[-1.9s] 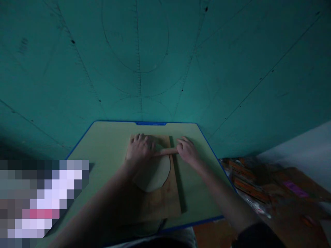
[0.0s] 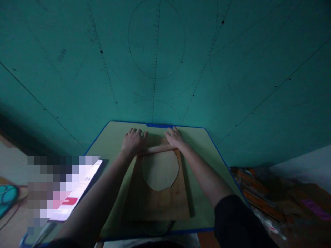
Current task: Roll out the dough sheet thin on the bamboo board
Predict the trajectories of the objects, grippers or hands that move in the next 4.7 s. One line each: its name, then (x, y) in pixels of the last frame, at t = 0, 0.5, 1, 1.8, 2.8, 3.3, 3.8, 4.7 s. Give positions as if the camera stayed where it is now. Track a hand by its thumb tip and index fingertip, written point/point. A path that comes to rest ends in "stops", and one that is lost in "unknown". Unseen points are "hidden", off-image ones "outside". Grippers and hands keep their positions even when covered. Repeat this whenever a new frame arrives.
wooden rolling pin: (154, 149) (157, 163) (156, 149) (156, 176) (145, 169) (146, 157) (146, 184) (148, 188)
left hand: (146, 133)/(141, 135) (155, 157)/(147, 149) (150, 132)/(147, 134) (141, 196)/(148, 174) (147, 172)/(136, 154) (142, 146)/(135, 138) (133, 205)/(135, 184) (132, 211)/(135, 185)
right hand: (164, 134)/(164, 131) (171, 156)/(170, 146) (169, 136)/(168, 132) (173, 193)/(176, 168) (152, 176)/(156, 153) (151, 148)/(154, 138) (160, 210)/(156, 179) (151, 171)/(144, 162)

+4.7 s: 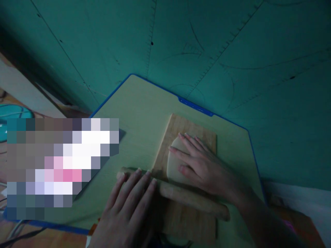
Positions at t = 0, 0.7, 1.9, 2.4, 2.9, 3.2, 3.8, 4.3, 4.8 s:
wooden rolling pin: (173, 192) (175, 189) (177, 131) (176, 146) (176, 127) (178, 136) (181, 167) (169, 153) (195, 172)
round dough sheet: (187, 163) (195, 169) stops
left hand: (147, 211)/(157, 183) (153, 200)/(163, 178) (187, 108)/(181, 110) (186, 136)/(176, 130) (187, 103)/(181, 105) (187, 121)/(181, 120) (181, 196)/(198, 180) (155, 180)/(176, 163) (189, 202)/(238, 206)
right hand: (177, 166)/(169, 149) (191, 194)/(187, 169) (198, 123)/(196, 122) (194, 152)/(196, 136) (200, 118)/(198, 114) (199, 128)/(196, 121) (196, 138)/(194, 125) (171, 112)/(167, 104) (207, 139)/(198, 127)

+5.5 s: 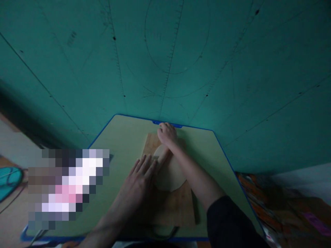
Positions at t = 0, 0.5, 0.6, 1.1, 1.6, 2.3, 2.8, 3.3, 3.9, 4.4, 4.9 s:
wooden rolling pin: (159, 163) (169, 171) (169, 168) (167, 157) (167, 160) (166, 174) (167, 192) (163, 180) (165, 194) (163, 176) (161, 190)
left hand: (148, 176)/(158, 161) (161, 182)/(170, 167) (154, 177)/(165, 166) (164, 144)/(161, 143) (162, 149)/(161, 140) (157, 171)/(155, 162) (158, 175)/(158, 159) (160, 161)/(161, 151) (160, 188)/(157, 167) (164, 158)/(160, 151) (154, 182)/(161, 162)
right hand: (160, 129)/(157, 127) (185, 147)/(180, 144) (190, 153)/(185, 151) (185, 148)/(183, 147) (179, 158)/(180, 149) (177, 197)/(177, 173) (174, 233)/(177, 200) (176, 163)/(175, 154) (175, 186)/(173, 171) (177, 158)/(175, 151) (171, 179)/(171, 167)

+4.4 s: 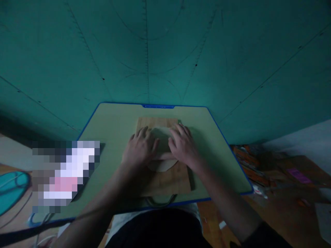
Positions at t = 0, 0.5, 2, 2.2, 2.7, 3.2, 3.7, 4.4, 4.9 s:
wooden rolling pin: (158, 156) (157, 168) (140, 161) (140, 169) (126, 158) (116, 154) (121, 154) (142, 167) (143, 147)
round dough sheet: (162, 149) (162, 149) (162, 149) (162, 149) (162, 148) (155, 155) (160, 156) stops
left hand: (156, 139)/(153, 134) (148, 162)/(153, 143) (133, 158)/(130, 147) (128, 177)/(130, 166) (104, 183)/(105, 173) (94, 182)/(96, 172) (99, 180)/(100, 170) (130, 171)/(131, 158) (130, 132)/(127, 129)
right hand: (170, 138)/(168, 131) (165, 157)/(165, 147) (153, 147)/(153, 142) (160, 160)/(155, 150) (162, 140)/(161, 130) (153, 150)/(153, 135) (152, 160)/(152, 142) (155, 157)/(153, 145) (157, 127)/(155, 122)

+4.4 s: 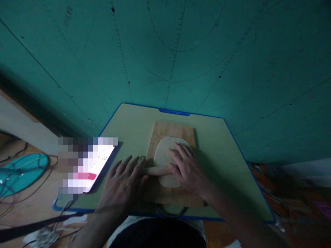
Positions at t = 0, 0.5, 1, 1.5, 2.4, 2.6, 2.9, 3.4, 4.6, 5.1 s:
wooden rolling pin: (155, 171) (156, 150) (156, 162) (159, 165) (147, 172) (147, 173) (146, 172) (153, 159) (156, 141) (155, 136)
left hand: (144, 173)/(146, 160) (147, 134)/(143, 130) (149, 156)/(146, 145) (151, 166)/(153, 159) (141, 173)/(145, 169) (141, 174)/(145, 170) (142, 172)/(146, 168) (155, 156)/(153, 144) (157, 128)/(155, 131) (162, 121)/(156, 123)
right hand: (169, 162)/(167, 150) (172, 132)/(171, 127) (173, 152)/(168, 148) (189, 144)/(188, 149) (170, 145)/(163, 139) (167, 147)/(160, 142) (172, 148)/(165, 145) (167, 158)/(167, 146) (168, 134)/(170, 127) (174, 124)/(173, 121)

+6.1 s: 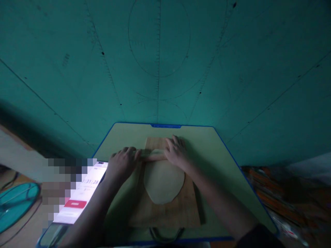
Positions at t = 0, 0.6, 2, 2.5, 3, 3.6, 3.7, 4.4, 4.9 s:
wooden rolling pin: (146, 158) (162, 188) (164, 175) (171, 176) (157, 181) (170, 174) (168, 174) (123, 157) (118, 160)
left hand: (139, 153)/(138, 153) (150, 217)/(162, 205) (170, 210)/(176, 192) (191, 216)/(192, 198) (156, 219)/(167, 207) (164, 204)/(174, 182) (160, 201)/(170, 179) (118, 181)/(108, 166) (114, 184)/(108, 172)
right hand: (166, 147)/(165, 140) (174, 153)/(172, 147) (151, 145)/(147, 142) (163, 147)/(158, 142) (144, 144)/(143, 141) (172, 147)/(171, 139) (178, 148)/(176, 140) (147, 201)/(145, 178) (153, 201)/(149, 181)

